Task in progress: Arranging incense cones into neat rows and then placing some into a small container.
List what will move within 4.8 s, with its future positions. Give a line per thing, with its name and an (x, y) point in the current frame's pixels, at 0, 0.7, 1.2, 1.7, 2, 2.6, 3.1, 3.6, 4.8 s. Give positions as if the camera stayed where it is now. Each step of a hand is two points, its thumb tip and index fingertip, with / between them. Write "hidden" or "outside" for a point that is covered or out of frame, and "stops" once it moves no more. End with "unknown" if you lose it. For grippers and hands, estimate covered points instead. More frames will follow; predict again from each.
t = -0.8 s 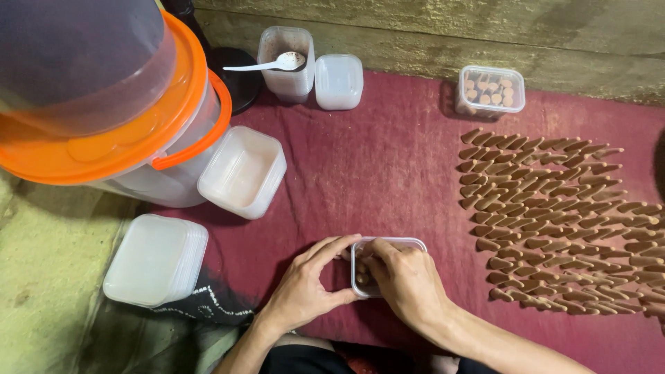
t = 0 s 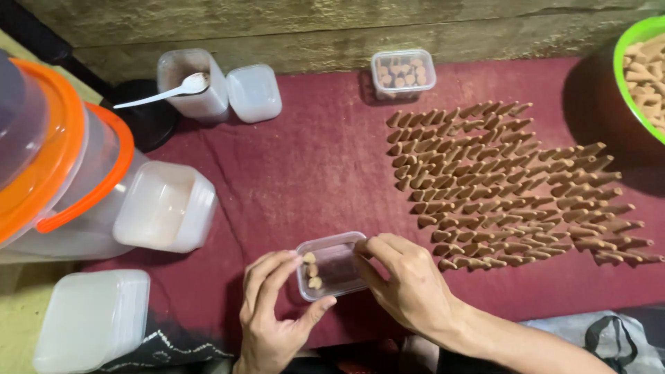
tan incense cone: hidden (452, 264) (456, 267) (443, 307) (365, 306) hidden hidden (309, 259) hidden
tan incense cone: hidden (470, 262) (470, 262) (460, 266) (404, 284) (323, 264) (327, 263) (336, 258) hidden
left hand: (330, 297)/(296, 259) (455, 278)/(453, 260) (457, 272)/(456, 260) (448, 307)/(440, 308) (371, 306)/(365, 307) (329, 280)/(322, 283) (330, 282)/(321, 296) (322, 278)/(324, 271) (423, 242)/(443, 234)
right hand: (356, 261)/(360, 256) (475, 282)/(474, 274) (469, 277)/(470, 257) (470, 279)/(466, 266) (412, 298)/(407, 281) (334, 268)/(334, 266) (332, 272)/(330, 269) (343, 267)/(332, 261) (449, 249)/(459, 247)

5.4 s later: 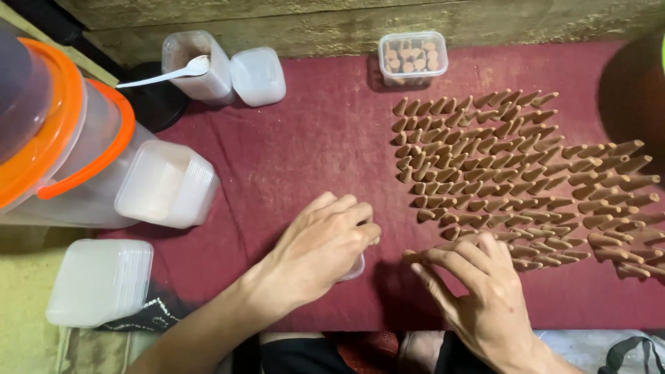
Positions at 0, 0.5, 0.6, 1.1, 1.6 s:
tan incense cone: (374, 240) (313, 259) (312, 258) (309, 257) (305, 255)
tan incense cone: (410, 256) (334, 260) (330, 260) (316, 268) (318, 271)
left hand: (359, 242)/(363, 249) (314, 255)/(310, 250) (312, 249)/(309, 254) (312, 250)/(307, 258) (303, 260)/(305, 252)
right hand: (415, 271)/(422, 256) (338, 272)/(341, 259) (337, 273)/(336, 259) (330, 278)/(329, 266) (325, 271)/(337, 276)

